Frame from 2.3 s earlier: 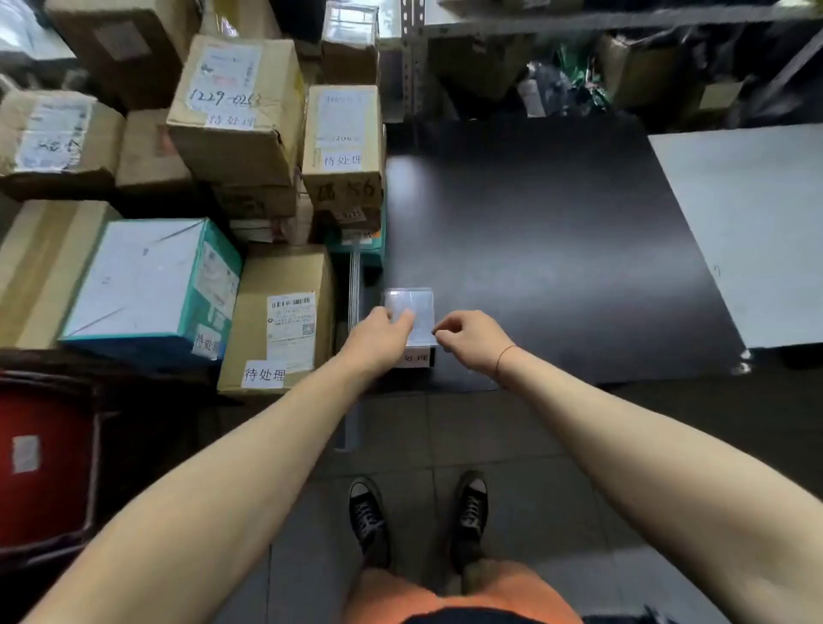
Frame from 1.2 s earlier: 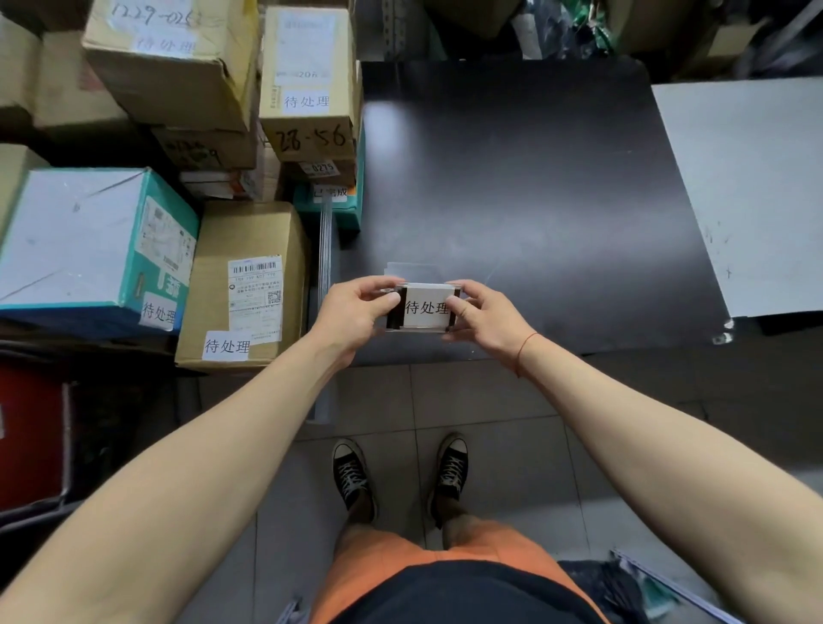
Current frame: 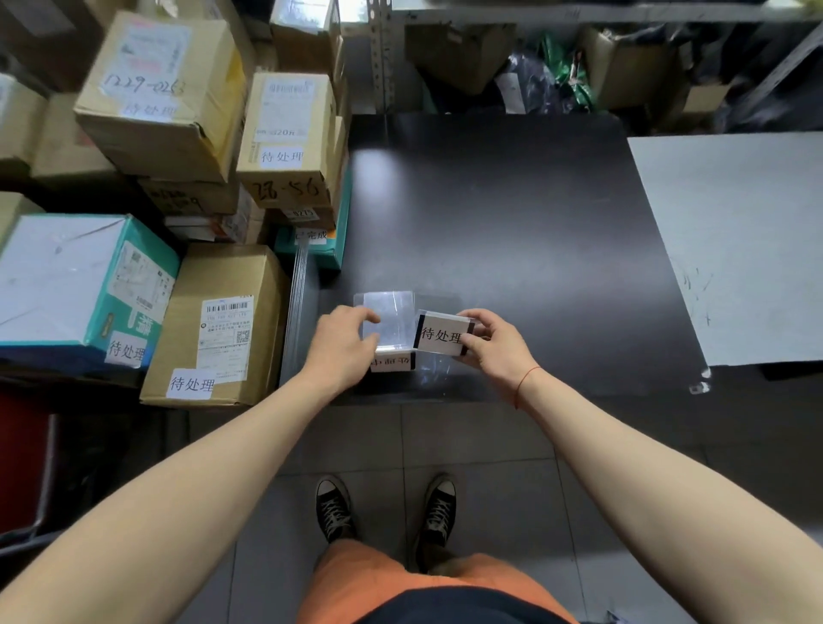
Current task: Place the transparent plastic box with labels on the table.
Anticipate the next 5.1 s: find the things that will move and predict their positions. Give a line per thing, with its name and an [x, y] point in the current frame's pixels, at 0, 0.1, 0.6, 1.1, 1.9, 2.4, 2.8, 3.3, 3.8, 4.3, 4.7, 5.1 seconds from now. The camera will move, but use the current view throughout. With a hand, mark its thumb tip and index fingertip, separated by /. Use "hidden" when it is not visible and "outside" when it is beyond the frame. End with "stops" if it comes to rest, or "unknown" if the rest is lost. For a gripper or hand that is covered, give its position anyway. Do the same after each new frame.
clear plastic label holder marked 待处理: [442, 329] [441, 320] [420, 246] [418, 187] [408, 154] stops
clear plastic label holder marked 处理中: [388, 335] [387, 342] [387, 342] [387, 342] [387, 342] [387, 342] [388, 336] [397, 330] [412, 322] [427, 309] [412, 299] [391, 290]
clear plastic label holder marked 异常件: hidden hidden hidden hidden hidden hidden hidden hidden hidden [382, 321] [392, 339] [392, 339]
left hand: [372, 335]/[378, 320] [402, 325]/[405, 306] [390, 244]/[396, 229] [394, 194]/[393, 172] [398, 172]/[380, 143] [381, 237]/[397, 225] [368, 341]/[365, 336] [379, 301]/[371, 309] [382, 320]/[381, 321] [364, 341]/[362, 339] [409, 290]/[398, 245] [383, 295]/[366, 282]
right hand: [464, 339]/[455, 324] [463, 329]/[455, 313] [448, 256]/[444, 242] [439, 197]/[433, 185] [430, 164]/[429, 153] [417, 234]/[419, 230] [419, 361]/[419, 339] [419, 337]/[418, 318] [439, 326]/[431, 307] [450, 310]/[437, 291] [417, 280]/[402, 248] [414, 287]/[419, 281]

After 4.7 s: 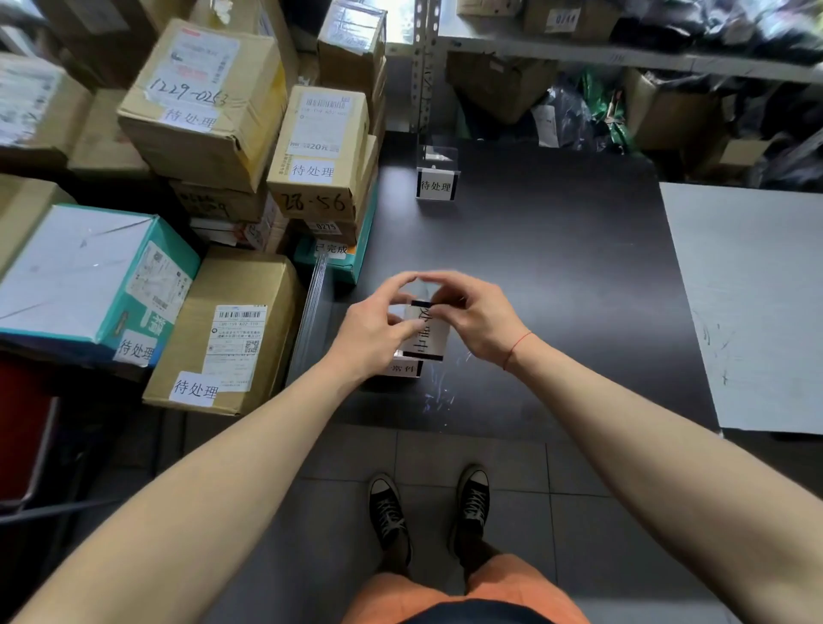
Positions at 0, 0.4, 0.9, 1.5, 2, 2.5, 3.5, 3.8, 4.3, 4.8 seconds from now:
clear plastic label holder marked 处理中: [426, 328] [406, 316] [446, 306] [493, 233] [497, 194] [497, 185] stops
clear plastic label holder marked 异常件: [401, 364] [401, 364] [401, 364] [401, 364] [401, 364] [401, 364] [399, 345] [413, 349] [434, 343] [436, 355]
left hand: [423, 321]/[418, 274] [397, 322]/[381, 307] [420, 306]/[412, 290] [472, 242]/[468, 230] [472, 222]/[475, 192] [474, 211]/[472, 182] [375, 347]/[373, 350] [384, 331]/[394, 339] [384, 325]/[392, 334] [356, 309]/[371, 322]
right hand: [432, 310]/[422, 277] [429, 318]/[435, 312] [466, 322]/[469, 310] [520, 238]/[521, 232] [518, 204]/[520, 201] [518, 199]/[526, 190] [411, 368]/[424, 353] [433, 350]/[439, 338] [460, 340]/[458, 334] [460, 366]/[457, 358]

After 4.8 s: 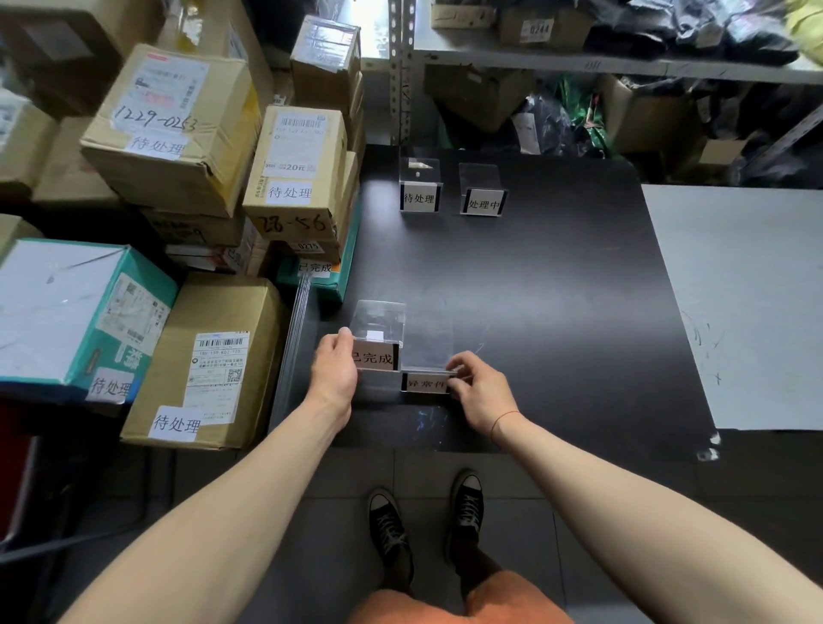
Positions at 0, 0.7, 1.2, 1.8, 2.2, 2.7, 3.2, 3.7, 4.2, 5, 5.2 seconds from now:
clear plastic label holder marked 异常件: [428, 369] [420, 355] [420, 355] [420, 355] [420, 355] [420, 355] [420, 355] [424, 357] [426, 348] [478, 333] [532, 320]
clear plastic label holder marked 已完成: [377, 345] [417, 310] [526, 286] [561, 230] [556, 206] stops
left hand: [342, 330]/[359, 342] [377, 305]/[384, 303] [499, 282]/[506, 278] [553, 265]/[547, 238] [550, 237]/[537, 210] [545, 235]/[533, 203] [510, 241]/[524, 231] [384, 367]/[393, 349] [399, 352]/[409, 344] [446, 323]/[457, 316] [508, 312]/[522, 297]
right hand: [452, 382]/[448, 374] [445, 320]/[442, 314] [567, 295]/[559, 285] [594, 241]/[587, 237] [586, 219]/[580, 213] [587, 212]/[583, 204] [570, 247]/[570, 236] [459, 392]/[453, 364] [462, 361]/[453, 351] [517, 341]/[514, 328] [575, 330]/[568, 316]

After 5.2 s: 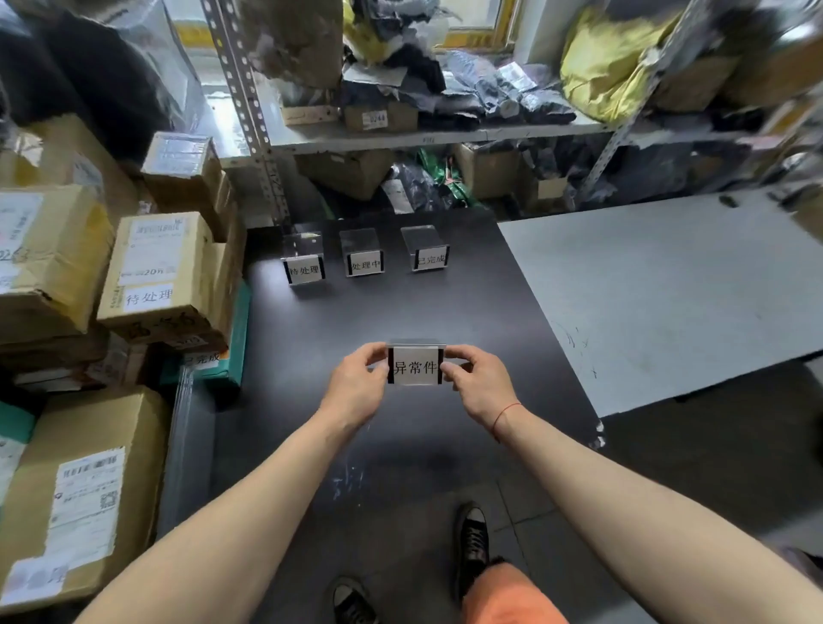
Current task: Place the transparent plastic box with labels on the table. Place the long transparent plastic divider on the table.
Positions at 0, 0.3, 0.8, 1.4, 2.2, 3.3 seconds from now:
clear plastic label holder marked 异常件: [415, 363] [474, 324] [492, 271] [480, 247] stops
left hand: [383, 363]/[394, 346] [457, 339]/[466, 308] [490, 292]/[477, 263] [478, 278]/[462, 249] [452, 265]/[460, 269] [283, 395]/[291, 400]
right hand: [447, 364]/[439, 353] [506, 324]/[500, 315] [517, 267]/[510, 259] [504, 248]/[497, 243] [506, 257]/[502, 260] [349, 369]/[340, 374]

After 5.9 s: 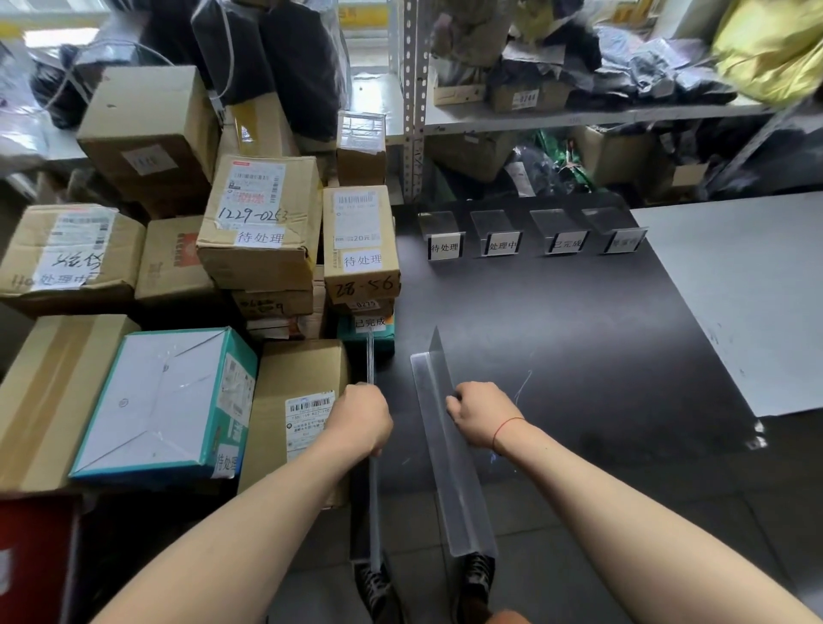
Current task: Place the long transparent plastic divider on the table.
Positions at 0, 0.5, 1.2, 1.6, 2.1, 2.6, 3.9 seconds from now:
long transparent plastic divider: [453, 448] [454, 446] [501, 373] [510, 332] [503, 307] [506, 310] [519, 349]
left hand: [381, 422]/[373, 426] [370, 398]/[366, 386] [517, 343]/[500, 328] [524, 310]/[511, 291] [512, 283]/[501, 267] [519, 294]/[508, 278] [538, 364]/[520, 339]
right hand: [454, 397]/[465, 414] [467, 429]/[476, 444] [514, 355]/[509, 365] [526, 337]/[514, 313] [512, 309]/[505, 287] [524, 291]/[502, 282] [523, 310]/[511, 287]

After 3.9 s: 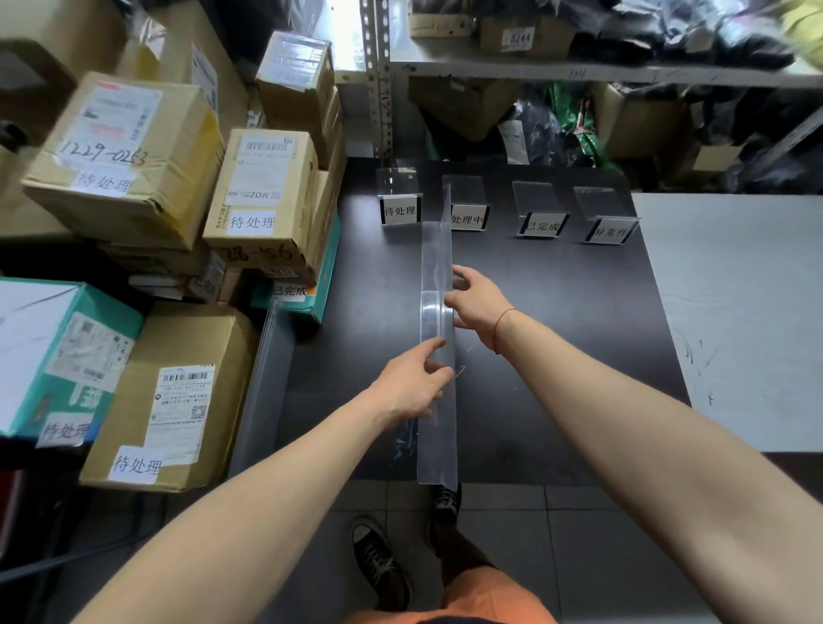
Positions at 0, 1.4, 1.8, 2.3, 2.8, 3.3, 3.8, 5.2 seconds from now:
long transparent plastic divider: hidden [275, 436] [288, 436] [324, 430] [320, 439] [389, 354] [562, 308] [529, 318]
long transparent plastic divider: hidden hidden [259, 428] [257, 411] [265, 409] stops
left hand: [450, 367]/[442, 335] [257, 414]/[261, 444] [248, 417]/[247, 428] [246, 411]/[239, 415] [335, 422]/[334, 388] [415, 340]/[406, 286] [582, 296]/[572, 262] [542, 325]/[533, 304]
right hand: [451, 302]/[447, 273] [280, 410]/[301, 392] [301, 413]/[311, 415] [334, 402]/[343, 407] [334, 422]/[320, 423] [413, 339]/[405, 309] [587, 291]/[563, 271] [534, 264]/[526, 273]

